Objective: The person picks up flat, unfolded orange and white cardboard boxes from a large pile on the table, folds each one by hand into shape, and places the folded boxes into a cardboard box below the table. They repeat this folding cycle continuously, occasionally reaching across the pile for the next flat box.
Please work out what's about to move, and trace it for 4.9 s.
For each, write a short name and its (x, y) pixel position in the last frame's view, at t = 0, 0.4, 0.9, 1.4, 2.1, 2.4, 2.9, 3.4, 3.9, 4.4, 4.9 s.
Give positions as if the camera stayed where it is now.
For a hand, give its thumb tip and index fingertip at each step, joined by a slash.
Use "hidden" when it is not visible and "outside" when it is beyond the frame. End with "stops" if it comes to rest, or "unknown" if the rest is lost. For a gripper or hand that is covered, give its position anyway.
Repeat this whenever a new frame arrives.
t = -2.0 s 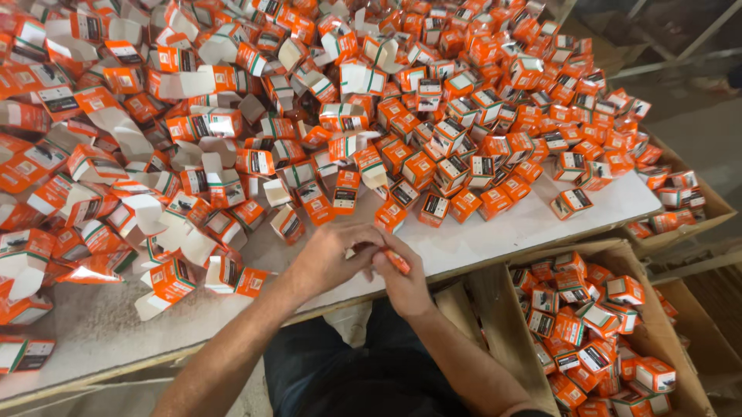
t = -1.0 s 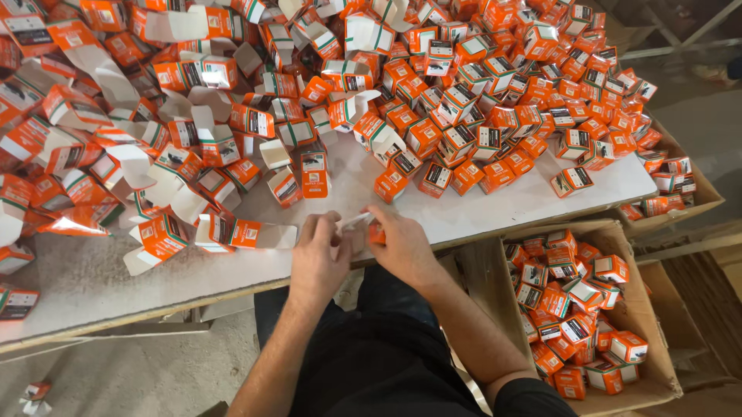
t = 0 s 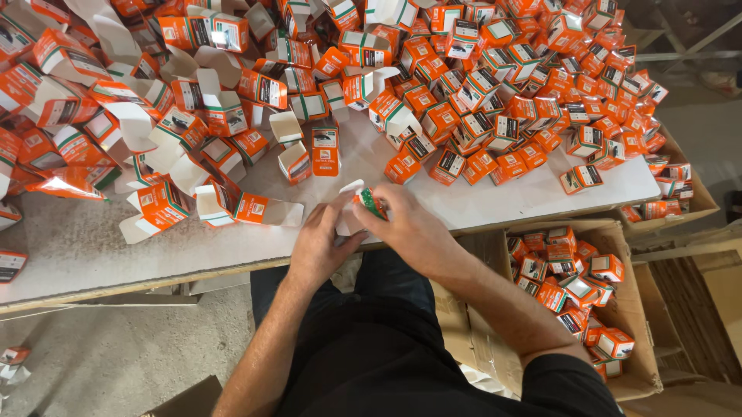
small orange and white carton: (351, 213) (358, 218) (357, 212) (354, 208) (359, 221) (357, 219) (476, 178) stops
small orange and white carton: (393, 116) (393, 116) (393, 116) (393, 116) (393, 116) (393, 116) (393, 116) (393, 116) (393, 116) (393, 116) (383, 150)
orange and green plastic pouch: (372, 204) (360, 221) (356, 214) hidden hidden hidden hidden hidden hidden hidden hidden
orange and green plastic pouch: hidden hidden hidden hidden hidden hidden hidden hidden outside (344, 203) (363, 207)
left hand: (361, 238)/(349, 192) (365, 239)/(358, 198) (357, 233)/(337, 213) (353, 231)/(350, 217) (357, 239)/(337, 218) (350, 241)/(350, 231) (358, 113)/(352, 106) (342, 16)/outside outside (327, 208)/(352, 184) (371, 143)/(401, 122)
right hand: (376, 234)/(364, 208) (366, 218)/(363, 205) (365, 236)/(363, 210) (363, 233)/(358, 205) (360, 232)/(356, 214) (362, 241)/(356, 223) (477, 190)/(483, 172) (468, 209)/(475, 194) (473, 209)/(477, 197) (348, 221)/(351, 173) (381, 208)/(369, 194)

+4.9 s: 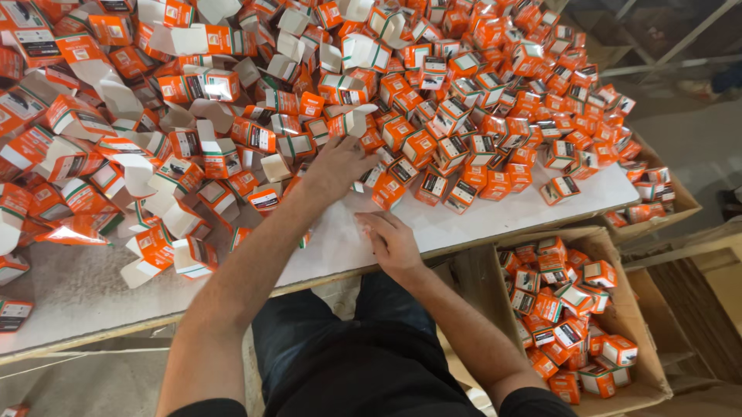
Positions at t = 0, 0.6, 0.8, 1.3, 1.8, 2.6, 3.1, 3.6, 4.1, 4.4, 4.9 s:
small orange and white carton: (366, 176) (352, 236) (352, 243) (346, 231) (343, 231) (343, 234) (346, 237) (347, 233) (348, 235) (347, 239) (342, 241)
orange and green plastic pouch: (355, 231) (377, 234) (378, 235) (379, 236) (349, 227) (348, 235) (346, 243) (348, 240) (351, 238) hidden hidden
left hand: (359, 171)/(385, 150) (339, 262)/(348, 245) (336, 263)/(335, 252) (350, 250)/(337, 209) (352, 255)/(333, 211) (353, 254)/(340, 223) (351, 257)/(335, 235) (350, 258)/(348, 242) (346, 261)/(341, 246) (348, 258)/(333, 249) (345, 256)/(335, 241)
right hand: (373, 231)/(361, 219) (363, 232)/(359, 213) (367, 230)/(363, 220) (372, 252)/(377, 205) (368, 244)/(356, 226) (352, 224)/(350, 217) (357, 246)/(349, 229) (358, 238)/(357, 224) (362, 236)/(355, 216) (359, 243)/(340, 227) (346, 251)/(341, 235)

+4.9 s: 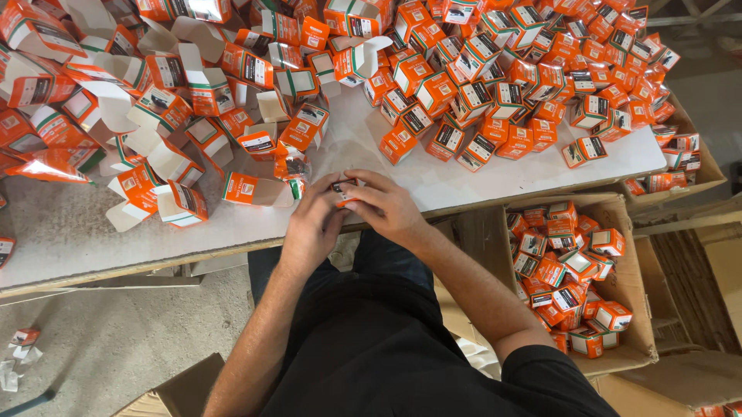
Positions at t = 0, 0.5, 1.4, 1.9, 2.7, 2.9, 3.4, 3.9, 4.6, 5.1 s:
small orange and white carton: (345, 195) (439, 158) stops
small orange and white carton: (304, 127) (304, 127) (304, 127) (304, 127) (356, 193) (345, 193) (343, 188) (341, 187) (350, 188) (347, 187)
orange and green plastic pouch: (291, 166) (292, 176) hidden hidden (392, 189) (367, 192) (372, 194) (351, 184) (352, 194) hidden
orange and green plastic pouch: hidden hidden hidden (314, 50) (298, 160) stops
left hand: (346, 210)/(337, 194) (294, 183)/(285, 168) (305, 15)/outside (302, 115)/(303, 108) (350, 204)/(358, 164) (323, 217)/(336, 197) (349, 208)/(336, 182) (355, 222)/(342, 171) (354, 212)/(346, 184) (352, 211)/(351, 190)
right hand: (348, 205)/(343, 188) (433, 173)/(440, 153) (362, 210)/(345, 189) (378, 188)/(366, 183) (375, 188)/(373, 168) (365, 191)/(360, 177) (358, 198)/(369, 164) (364, 217)/(343, 198) (360, 201)/(359, 182) (357, 201)/(358, 173)

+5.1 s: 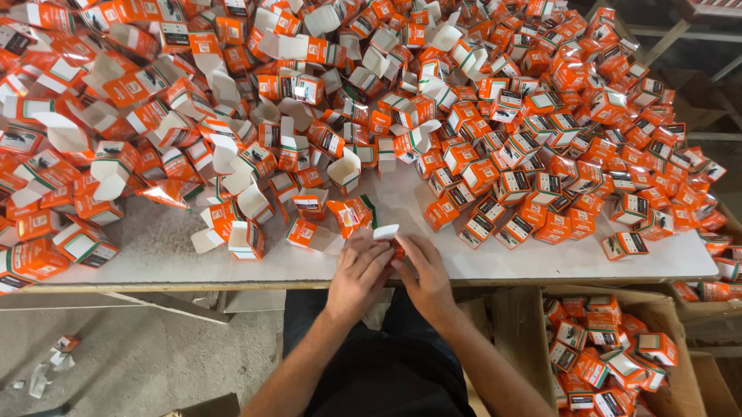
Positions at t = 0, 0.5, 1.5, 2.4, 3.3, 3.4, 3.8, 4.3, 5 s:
small orange and white carton: (387, 246) (386, 251) (394, 258) (453, 234) stops
small orange and white carton: (310, 235) (310, 235) (310, 235) (310, 235) (390, 256) (387, 258) (382, 249) (378, 245) (376, 242)
orange and green plastic pouch: (351, 214) (351, 214) (351, 214) (387, 255) hidden hidden hidden (405, 242) (375, 245)
left hand: (388, 269)/(390, 249) (376, 276)/(378, 261) (372, 271)/(370, 262) (271, 195)/(283, 175) (372, 279)/(380, 250) (364, 270)/(373, 252) (384, 263)/(378, 241) (378, 269)/(377, 228) (376, 263)/(359, 234)
right hand: (394, 261)/(399, 235) (391, 260)/(395, 234) (394, 280)/(390, 260) (372, 263)/(383, 246) (398, 254)/(395, 243) (403, 253)/(399, 240) (391, 239)/(395, 226) (401, 263)/(409, 235) (382, 268)/(384, 241)

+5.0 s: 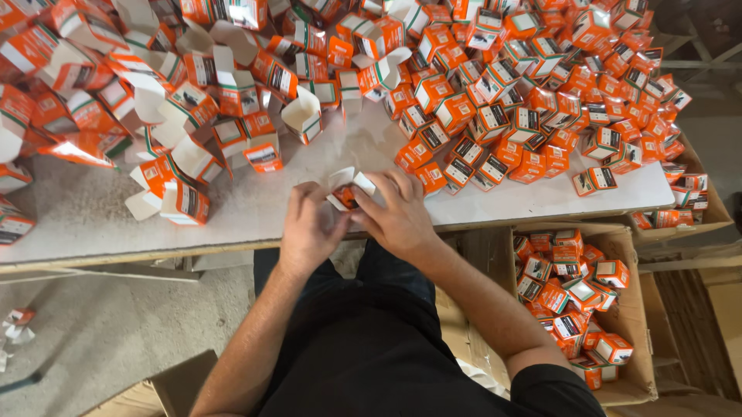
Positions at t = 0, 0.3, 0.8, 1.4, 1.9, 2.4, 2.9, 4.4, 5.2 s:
small orange and white carton: (347, 193) (348, 191) (350, 194) (350, 201) (365, 202) hidden hidden hidden hidden
small orange and white carton: (263, 153) (263, 153) (263, 153) (263, 153) (263, 153) (263, 153) (263, 153) (360, 203) (348, 191)
left hand: (349, 214)/(327, 185) (350, 220)/(344, 201) (346, 220)/(346, 200) (346, 218)/(326, 200) (335, 227)/(339, 204) (298, 18)/(306, 9) (318, 11)/outside (356, 231)/(355, 195) (343, 219)/(334, 202)
right hand: (355, 219)/(355, 191) (358, 213)/(350, 188) (361, 212)/(355, 192) (354, 211)/(349, 192) (369, 216)/(368, 195) (409, 209)/(408, 198) (411, 203)/(420, 190) (364, 198)/(368, 189) (362, 186)/(366, 180)

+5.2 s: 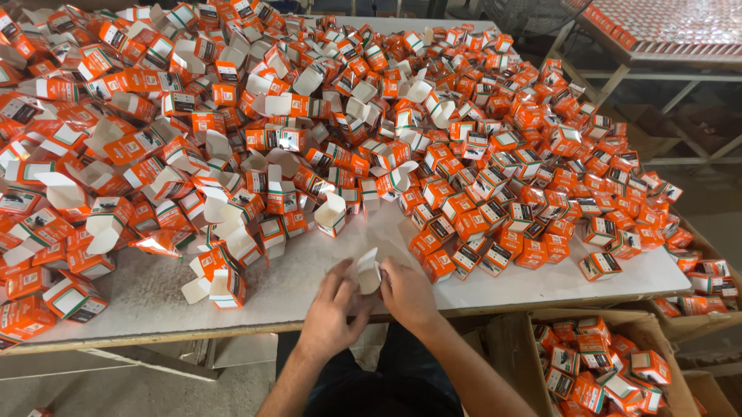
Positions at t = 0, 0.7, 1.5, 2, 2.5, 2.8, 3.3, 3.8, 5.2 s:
small orange and white carton: (366, 276) (365, 270) (368, 278) (373, 276) (376, 277) (373, 279) (376, 289) (377, 285) (456, 239)
orange and green plastic pouch: hidden (374, 265) (367, 283) (372, 281) (376, 280) hidden hidden hidden hidden
orange and green plastic pouch: (160, 243) (160, 243) (160, 243) (160, 243) (160, 243) (160, 243) (160, 243) (160, 243) (389, 287)
left hand: (362, 304)/(354, 287) (370, 299)/(361, 259) (367, 302)/(354, 271) (370, 302)/(372, 277) (369, 300)/(366, 287) (373, 303)/(367, 285) (371, 306)/(357, 285) (357, 316)/(359, 300) (329, 297)/(325, 276)
right hand: (381, 274)/(384, 268) (373, 293)/(369, 272) (375, 285)/(366, 270) (374, 277)/(384, 259) (377, 292)/(396, 261) (380, 295)/(375, 280) (377, 302)/(373, 281) (383, 306)/(377, 288) (386, 295)/(382, 270)

